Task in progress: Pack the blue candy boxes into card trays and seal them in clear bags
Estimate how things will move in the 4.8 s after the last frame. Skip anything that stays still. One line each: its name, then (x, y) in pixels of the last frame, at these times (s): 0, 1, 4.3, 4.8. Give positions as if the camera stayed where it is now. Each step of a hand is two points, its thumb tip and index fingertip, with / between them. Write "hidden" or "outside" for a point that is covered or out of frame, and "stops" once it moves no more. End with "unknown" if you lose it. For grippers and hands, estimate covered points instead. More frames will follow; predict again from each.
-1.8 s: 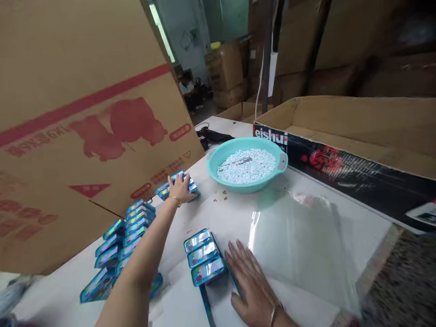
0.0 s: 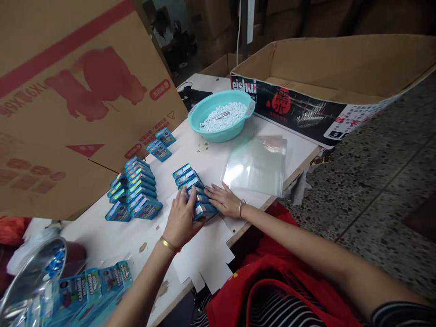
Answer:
left hand: (204, 218)/(196, 188) (252, 197)/(247, 189) unknown
right hand: (211, 202)/(203, 191) (239, 166)/(235, 162) unknown

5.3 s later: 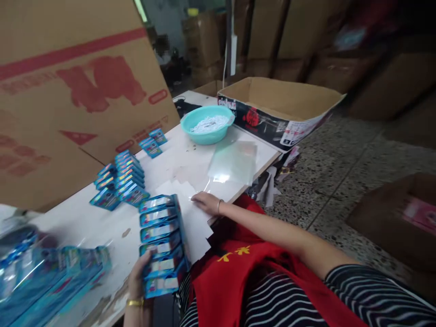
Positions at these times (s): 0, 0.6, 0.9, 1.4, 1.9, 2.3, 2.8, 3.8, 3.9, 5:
blue card tray of candy boxes: hidden (185, 239) (188, 226) (192, 221) (179, 224) (179, 224) (179, 224) (179, 224) (179, 224) (176, 208)
bunch of blue candy boxes: hidden (183, 257) (186, 241) (190, 237) (177, 238) (177, 238) (177, 238) (177, 238) (177, 238) (160, 203)
clear plastic bag: (183, 182) (191, 178) (192, 172) (196, 175) (190, 176) (186, 171) (181, 177) (181, 197) (182, 202) (176, 205)
right hand: (194, 204)/(190, 201) (195, 191)/(194, 193) (197, 187)/(194, 190) (202, 189)/(197, 190) (203, 190)/(200, 188) (197, 184)/(198, 187) (195, 192)/(196, 196) (200, 210)/(204, 214) (201, 216)/(205, 220) (218, 195)/(219, 197)

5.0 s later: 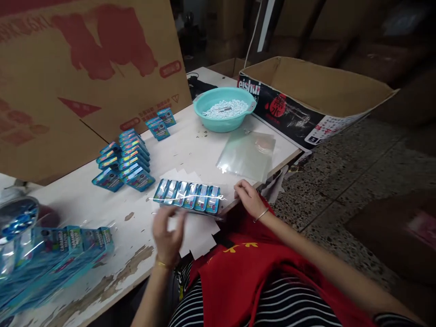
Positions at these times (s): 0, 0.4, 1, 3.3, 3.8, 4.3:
blue card tray of candy boxes: (188, 199) (190, 201) (195, 199) outside (18, 257) (18, 257)
bunch of blue candy boxes: (171, 192) (172, 194) (178, 195) outside hidden hidden
clear plastic bag: (189, 196) (190, 197) (196, 196) outside (16, 248) (16, 248)
white and blue folding card tray: (196, 227) (196, 227) (196, 227) (196, 227) (196, 227) (186, 212)
left hand: (187, 211)/(182, 206) (159, 205)/(163, 202) (163, 210)/(166, 202) outside (59, 315)/(58, 294) (207, 263)/(202, 239)
right hand: (232, 188)/(232, 190) (210, 227)/(218, 191) (217, 214)/(221, 189) unknown

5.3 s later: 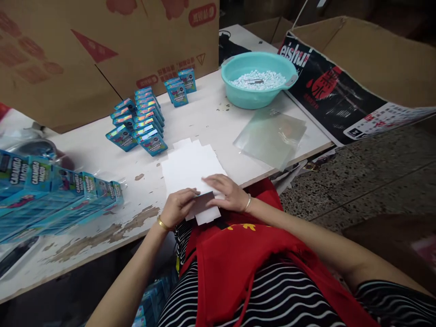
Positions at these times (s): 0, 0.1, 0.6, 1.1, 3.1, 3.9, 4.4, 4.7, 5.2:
white and blue folding card tray: (192, 171) (192, 169) (201, 170) (205, 170) (214, 148) (215, 145) (204, 148) (200, 155) (211, 164)
left hand: (195, 200)/(201, 198) (195, 196)/(200, 194) (191, 210)/(200, 200) (192, 194)/(196, 195) (217, 177)/(199, 159) unknown
right hand: (208, 206)/(204, 186) (218, 207)/(212, 178) (235, 187)/(237, 194) (237, 186)/(231, 186) (222, 178)/(221, 173) (224, 173)/(226, 157) (223, 162)/(233, 139) (225, 156)/(217, 142) (226, 164)/(218, 150)

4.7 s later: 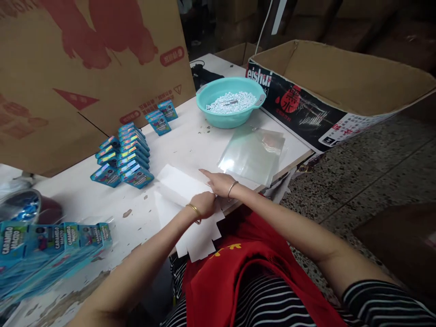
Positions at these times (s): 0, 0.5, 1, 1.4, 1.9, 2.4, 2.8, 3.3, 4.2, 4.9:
white and blue folding card tray: (185, 185) (199, 192) (200, 195) (201, 196) (204, 195) (203, 187) (203, 187) stops
left hand: (214, 206)/(214, 205) (184, 181)/(186, 177) (188, 185)/(189, 182) (191, 183)/(191, 183) (188, 181)/(191, 182) (198, 199)/(196, 203) (200, 205)/(201, 193) (197, 202)/(193, 202) (211, 202)/(208, 196) (210, 212)/(206, 216)
right hand: (210, 184)/(201, 170) (212, 192)/(203, 178) (215, 181)/(213, 180) (217, 181)/(213, 180) (215, 177)/(211, 178) (209, 178)/(204, 170) (217, 196)/(214, 191) (216, 198)/(219, 194) (218, 185)/(207, 180) (227, 213)/(219, 209)

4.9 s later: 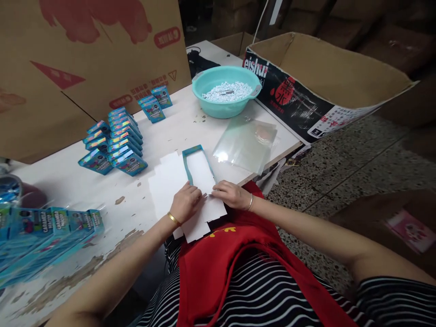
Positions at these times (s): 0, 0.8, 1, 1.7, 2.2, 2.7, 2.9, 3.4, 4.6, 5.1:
white and blue folding card tray: (200, 172) (194, 174) (195, 174) (196, 173) (195, 171) (193, 177) (188, 173) stops
bunch of blue candy boxes: (129, 161) (129, 161) (129, 161) (129, 161) (129, 161) (124, 159) (123, 161) (127, 142) (182, 157) (182, 157)
bunch of blue candy boxes: (152, 109) (152, 109) (152, 109) (152, 109) (152, 109) (152, 109) (152, 109) (152, 109) (158, 107) (160, 105)
left hand: (203, 196)/(200, 200) (199, 192)/(200, 194) (204, 201)/(201, 199) (202, 199)/(201, 200) (213, 198)/(208, 200) (132, 170)/(116, 138) (129, 171)/(118, 145) (136, 151)/(108, 118) (159, 106)/(151, 93) (164, 106)/(150, 80)
right hand: (219, 197)/(212, 193) (206, 198)/(201, 190) (208, 194)/(204, 195) (208, 195)/(208, 195) (212, 194)/(209, 189) (203, 194)/(201, 177) (198, 180)/(203, 158) (202, 174)/(197, 158) unknown

